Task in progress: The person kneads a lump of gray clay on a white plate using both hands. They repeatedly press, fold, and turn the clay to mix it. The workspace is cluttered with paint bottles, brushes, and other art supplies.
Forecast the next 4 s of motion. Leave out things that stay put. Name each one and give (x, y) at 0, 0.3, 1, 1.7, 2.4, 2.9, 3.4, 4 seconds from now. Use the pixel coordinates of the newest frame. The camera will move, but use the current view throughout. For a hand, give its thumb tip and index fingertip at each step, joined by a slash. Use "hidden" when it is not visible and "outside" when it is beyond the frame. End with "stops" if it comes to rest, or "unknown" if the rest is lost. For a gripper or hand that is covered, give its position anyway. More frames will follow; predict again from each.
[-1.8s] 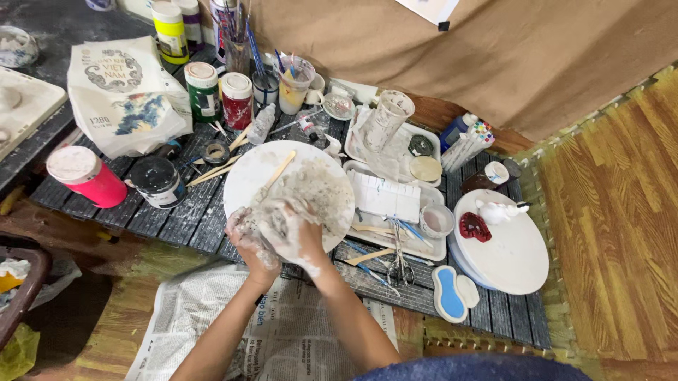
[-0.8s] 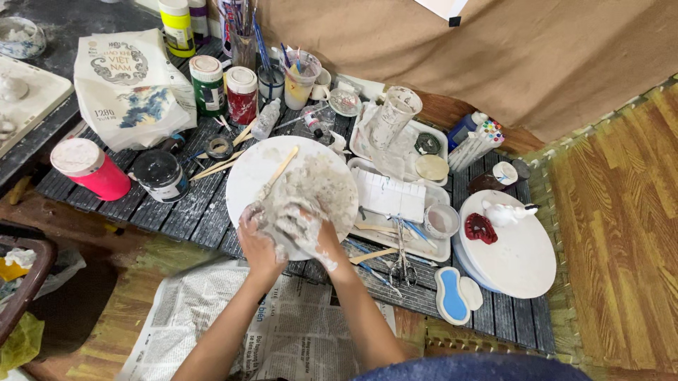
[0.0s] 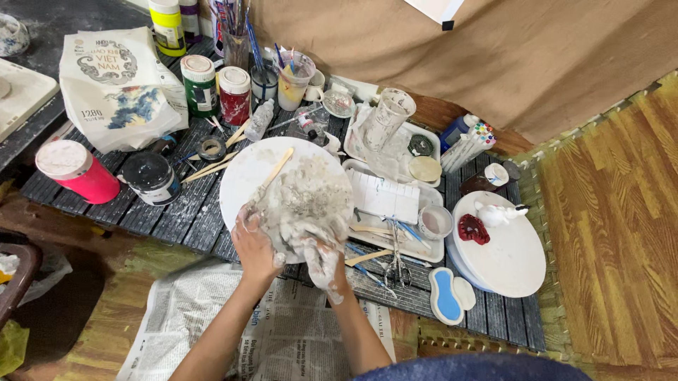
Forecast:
lump of gray clay: (301, 225) (305, 220) (298, 217) (299, 208) (294, 220) (291, 213) (290, 211) (295, 213)
left hand: (292, 244)/(263, 218) (290, 244)/(263, 216) (281, 238)/(254, 215) (278, 232)/(252, 210) (280, 236)/(254, 213) (285, 237)/(261, 221) (281, 237)/(262, 224) (283, 238)/(258, 211)
right hand: (305, 245)/(299, 237) (313, 232)/(314, 229) (316, 226)/(310, 226) (336, 183)/(339, 164) (283, 225)/(296, 201) (296, 208)/(303, 195) (297, 208)/(304, 191) (305, 202)/(324, 163)

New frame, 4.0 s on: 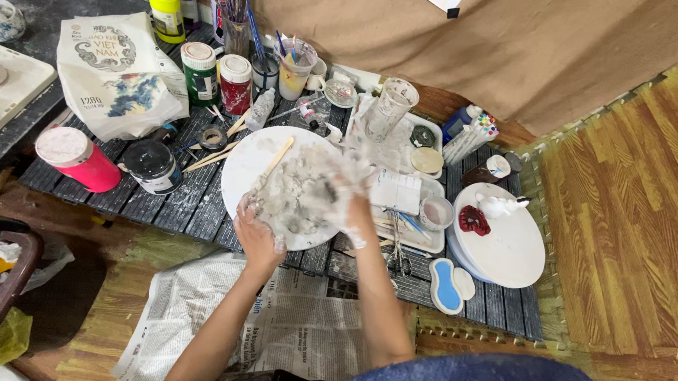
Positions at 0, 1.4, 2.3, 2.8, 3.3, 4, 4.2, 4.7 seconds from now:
left hand: (284, 227)/(259, 200) (285, 231)/(257, 203) (285, 230)/(257, 207) (294, 228)/(265, 199) (290, 214)/(285, 191) (275, 213)/(265, 199) (287, 229)/(260, 201) (279, 222)/(261, 192)
right hand: (307, 191)/(327, 151) (327, 182)/(328, 168) (307, 192)/(312, 177) (315, 221)/(338, 188) (314, 229)/(325, 201) (301, 226)/(310, 201) (298, 229)/(308, 201) (294, 221)/(306, 199)

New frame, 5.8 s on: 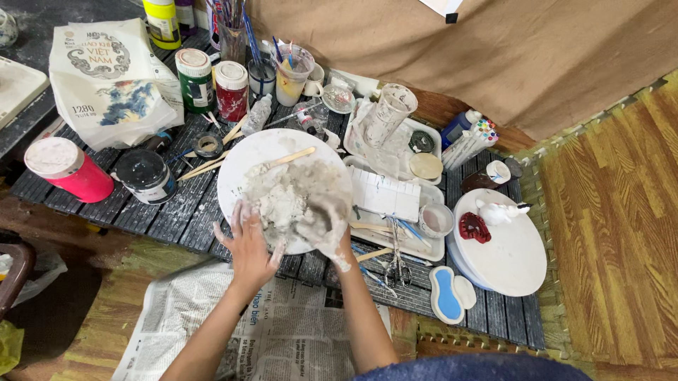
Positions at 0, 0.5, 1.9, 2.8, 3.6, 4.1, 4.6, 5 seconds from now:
left hand: (283, 238)/(255, 210) (285, 236)/(255, 205) (283, 237)/(254, 207) (282, 236)/(254, 205) (284, 236)/(255, 207) (284, 237)/(254, 208) (282, 236)/(255, 209) (289, 231)/(273, 208)
right hand: (298, 221)/(318, 196) (304, 217)/(308, 203) (308, 222)/(322, 202) (327, 217)/(328, 210) (335, 220)/(330, 198) (321, 209)/(324, 198) (328, 200)/(335, 184) (309, 211)/(311, 197)

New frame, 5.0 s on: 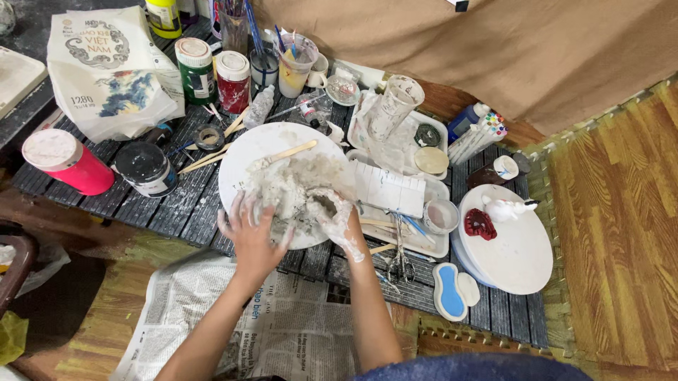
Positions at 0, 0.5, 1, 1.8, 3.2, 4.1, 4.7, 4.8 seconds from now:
left hand: (291, 226)/(275, 203) (290, 223)/(276, 205) (287, 224)/(273, 206) (290, 224)/(275, 207) (271, 198)/(255, 182) (274, 212)/(267, 203) (295, 230)/(288, 216) (300, 234)/(297, 222)
right hand: (311, 206)/(314, 193) (302, 214)/(309, 199) (308, 209)/(309, 199) (308, 211)/(313, 201) (326, 218)/(324, 200) (314, 218)/(313, 200) (326, 215)/(324, 201) (322, 214)/(319, 202)

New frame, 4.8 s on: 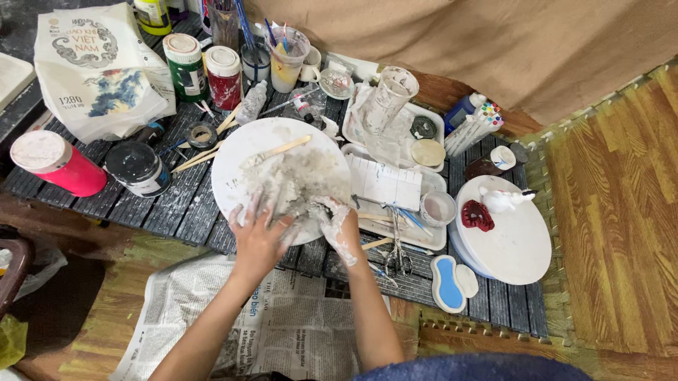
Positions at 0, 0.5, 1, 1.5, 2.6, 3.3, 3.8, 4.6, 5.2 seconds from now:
lump of gray clay: (282, 198) (286, 200) (284, 195) (280, 198) (275, 195) (279, 197) (266, 197) (275, 198) (260, 196)
left hand: (293, 232)/(290, 220) (293, 237)/(299, 214) (289, 234)/(301, 211) (296, 228)/(300, 206) (252, 220)/(238, 191) (240, 200)/(240, 179) (238, 199)/(234, 180) (266, 215)/(246, 184) (217, 206)/(244, 188)
right hand: (316, 211)/(313, 198) (306, 218)/(317, 188) (321, 228)/(326, 206) (319, 223)/(313, 206) (306, 220)/(313, 201) (324, 224)/(322, 200) (260, 223)/(269, 167) (269, 238)/(286, 177) (260, 197)/(275, 164)

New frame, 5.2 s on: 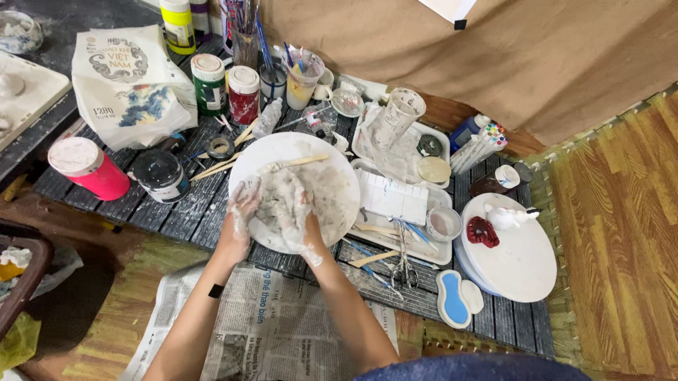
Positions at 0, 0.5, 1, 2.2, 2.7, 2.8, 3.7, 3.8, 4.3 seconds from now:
lump of gray clay: (278, 201) (287, 204) (292, 200) (289, 205) (292, 204) (290, 208) (287, 206) (288, 205) (294, 208)
left hand: (238, 209)/(262, 195) (272, 223)/(267, 207) (275, 215)/(273, 203) (265, 214)/(258, 184) (270, 222)/(266, 193) (263, 223)/(262, 192) (271, 218)/(253, 192) (273, 219)/(254, 192) (278, 224)/(258, 196)
right hand: (278, 202)/(293, 172) (272, 225)/(308, 177) (279, 217)/(303, 177) (295, 199)/(291, 183) (275, 211)/(293, 184) (274, 218)/(292, 181) (300, 211)/(297, 183) (305, 209)/(299, 183) (311, 186)/(316, 170)

